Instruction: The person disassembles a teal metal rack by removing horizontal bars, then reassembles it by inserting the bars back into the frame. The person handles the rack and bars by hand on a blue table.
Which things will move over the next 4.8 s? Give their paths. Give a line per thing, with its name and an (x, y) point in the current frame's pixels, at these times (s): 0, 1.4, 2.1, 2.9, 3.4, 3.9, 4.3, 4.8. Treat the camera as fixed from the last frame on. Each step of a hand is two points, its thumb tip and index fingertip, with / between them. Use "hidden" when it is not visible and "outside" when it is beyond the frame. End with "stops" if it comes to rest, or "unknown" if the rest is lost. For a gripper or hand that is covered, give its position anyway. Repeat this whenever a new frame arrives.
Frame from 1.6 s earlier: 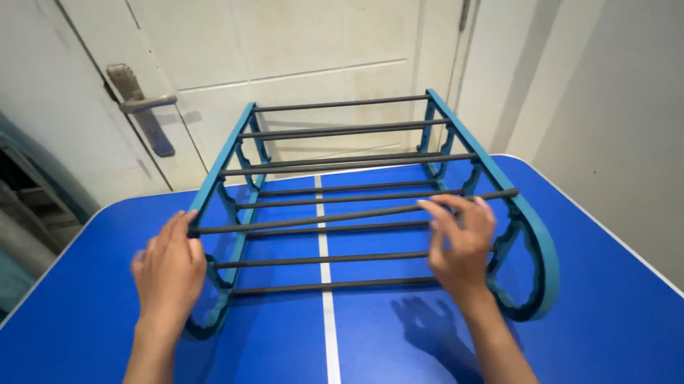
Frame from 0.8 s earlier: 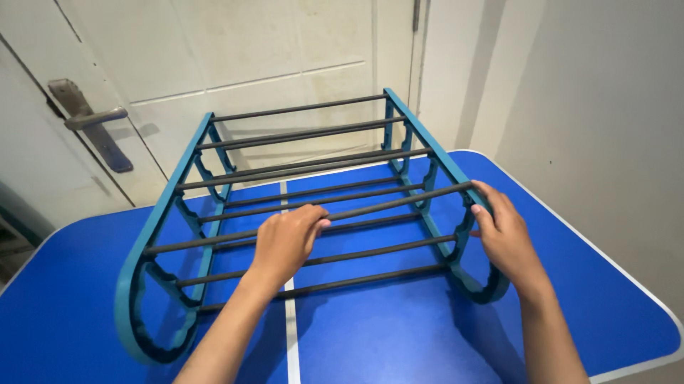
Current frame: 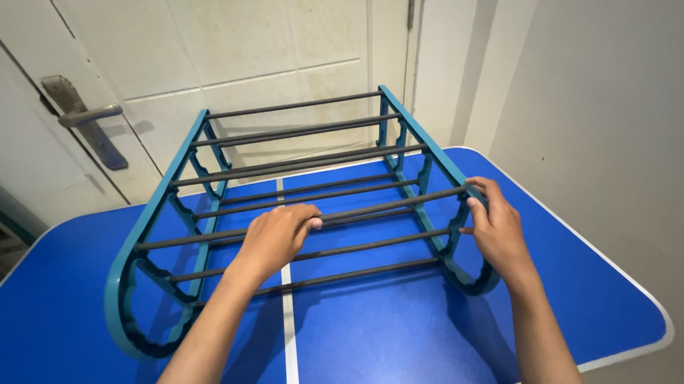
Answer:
teal rack with dark bars: (308, 201) (305, 200) (297, 199) (307, 194) (290, 125) (262, 109) (283, 103) (274, 104)
dark metal bar: (305, 221) (302, 221) (301, 219) (319, 222) (298, 234) (267, 211) (271, 220) (240, 230)
left hand: (319, 220)/(318, 216) (324, 220)/(322, 217) (287, 225)/(281, 203) (157, 240)/(167, 231) (94, 212)/(104, 201) outside (4, 181)/outside outside
right hand: (470, 197)/(465, 183) (468, 201)/(471, 186) (459, 203)/(469, 185) (468, 213)/(471, 196) (471, 261)/(485, 237) (433, 268)/(441, 250) (437, 272)/(452, 246) (447, 261)/(446, 245)

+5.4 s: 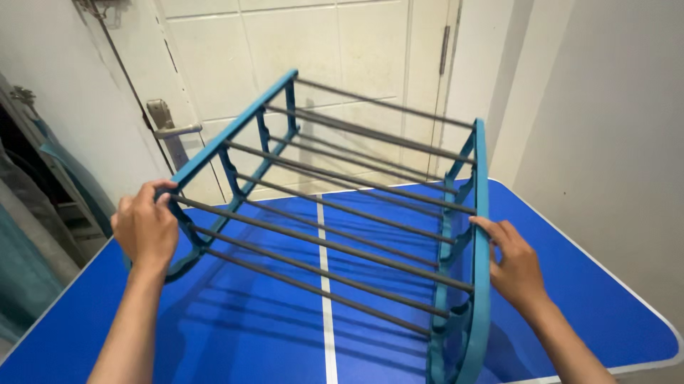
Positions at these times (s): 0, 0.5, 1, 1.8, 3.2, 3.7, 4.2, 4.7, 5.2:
teal rack with dark bars: (344, 213) (346, 240) (358, 234) (379, 209) (374, 163) (368, 161) (372, 163) (379, 173) (384, 174)
dark metal bar: (324, 243) (332, 261) (349, 260) (393, 187) (390, 34) hidden hidden hidden hidden
left hand: (165, 195)/(170, 186) (187, 234)/(183, 226) (191, 275)/(200, 262) (206, 265)/(225, 248) (234, 208)/(222, 184) (233, 263)/(250, 250) (252, 256)/(259, 254) (260, 262)/(270, 261) (253, 264)/(263, 274)
right hand: (487, 249)/(473, 218) (476, 255)/(481, 221) (480, 304)/(483, 276) (505, 282)/(498, 258) (526, 216)/(527, 194) (519, 248)/(497, 242) (495, 245)/(489, 251) (486, 252)/(470, 260) (491, 257)/(477, 266)

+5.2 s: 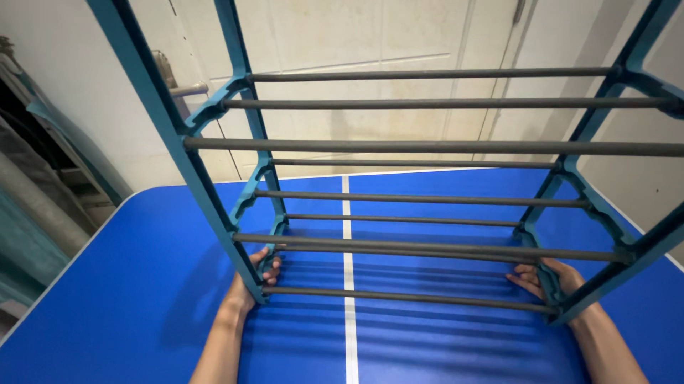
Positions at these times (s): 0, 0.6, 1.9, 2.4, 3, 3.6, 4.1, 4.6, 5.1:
teal rack with dark bars: (422, 149) (410, 146) (414, 181) (407, 179) (394, 157) (399, 152) (403, 150) (409, 142) (422, 137)
left hand: (265, 246)/(276, 258) (266, 250)/(270, 226) (267, 236)/(282, 218) (274, 233)/(274, 217) (198, 218)/(199, 210) (187, 172)/(219, 171) (171, 208)/(224, 188) (191, 185)/(232, 203) (181, 188)/(218, 209)
right hand: (542, 255)/(522, 263) (531, 259)/(538, 229) (519, 236)/(508, 217) (529, 236)/(524, 223) (652, 234)/(616, 203) (614, 175)/(586, 194) (616, 167)/(603, 186) (613, 169)/(609, 194) (647, 171)/(645, 197)

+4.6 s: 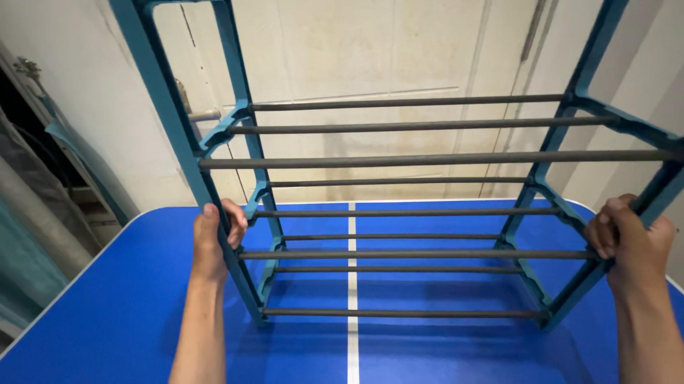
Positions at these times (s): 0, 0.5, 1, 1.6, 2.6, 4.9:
teal rack with dark bars: (411, 171) (423, 166) (406, 171) (416, 190) (410, 202) (422, 182)
left hand: (204, 206)/(241, 224) (195, 208)/(227, 230) (179, 200)/(223, 212) (188, 199)/(201, 190) (256, 195)/(267, 193) (190, 177)/(178, 142)
right hand: (611, 201)/(608, 225) (643, 204)/(643, 229) (605, 201)/(599, 224) (681, 212)/(657, 210) (596, 186)/(557, 173) (683, 195)/outside

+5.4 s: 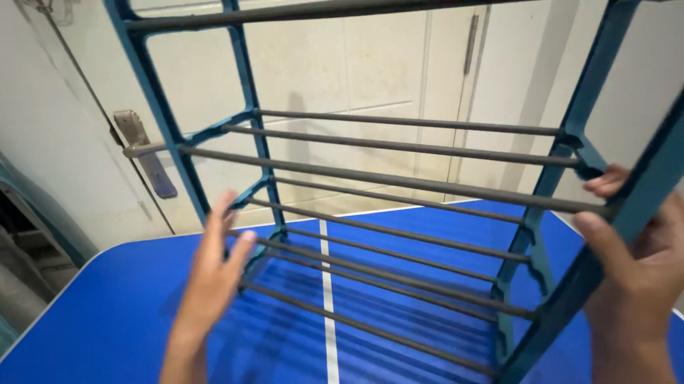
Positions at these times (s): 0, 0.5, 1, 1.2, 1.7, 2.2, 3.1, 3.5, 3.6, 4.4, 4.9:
teal rack with dark bars: (390, 192) (370, 199) (366, 207) (382, 207) (406, 222) (395, 223) (344, 203) (362, 203) (369, 206) (370, 194) (372, 191)
dark metal bar: (353, 7) (365, 9) (374, 17) (298, 40) (288, 35) (278, 30) (310, 24) (346, 19) (349, 16) (366, 18) (359, 15)
left hand: (251, 235)/(230, 193) (345, 274)/(343, 276) (332, 287)/(325, 290) (330, 289)/(333, 287) (285, 272)/(308, 240) outside/(309, 363) (119, 228)/(139, 204) (92, 228)/(137, 197) (105, 231)/(133, 205) (142, 240)/(200, 228) (149, 240)/(196, 219)
right hand: (573, 220)/(605, 194) (590, 191)/(584, 165) (615, 222)/(586, 213) (616, 234)/(585, 224) (441, 226)/(432, 215) (447, 224)/(431, 229) (399, 279)/(406, 263) (386, 299)/(399, 282) (384, 295)/(399, 280) (585, 202)/(577, 230) (581, 192)/(559, 216)

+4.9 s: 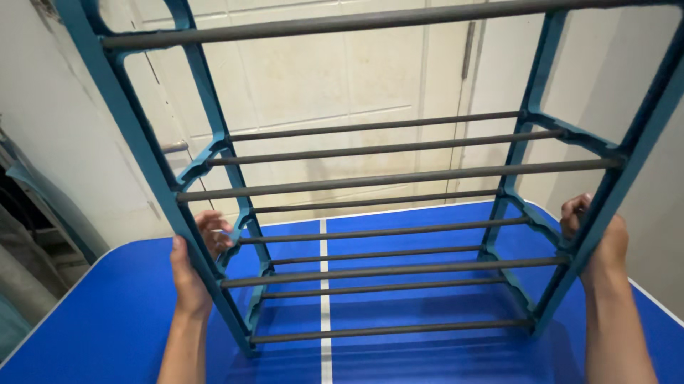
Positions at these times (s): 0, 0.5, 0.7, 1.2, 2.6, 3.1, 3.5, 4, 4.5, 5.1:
teal rack with dark bars: (385, 190) (384, 187) (388, 188) (375, 162) (372, 252) (372, 266) (367, 273) (374, 276) (367, 260) (375, 253)
dark metal bar: (374, 19) (376, 18) (384, 17) (376, 23) (387, 271) (379, 330) (397, 338) (426, 347) (373, 317) (376, 296)
left hand: (173, 235)/(215, 216) (194, 235)/(162, 187) (193, 242)/(166, 187) (170, 228)/(184, 229) (251, 258)/(249, 250) (256, 284)/(253, 276) (209, 234)/(219, 235) (246, 248)/(228, 232) (245, 231)/(228, 214) (226, 276)/(215, 257)
right hand: (590, 191)/(568, 215) (631, 192)/(643, 145) (625, 203)/(644, 149) (625, 197)/(604, 190) (494, 236)/(492, 227) (490, 266)/(485, 256) (538, 207)/(517, 208) (504, 211)/(509, 196) (529, 190)/(522, 186) (570, 234)/(539, 222)

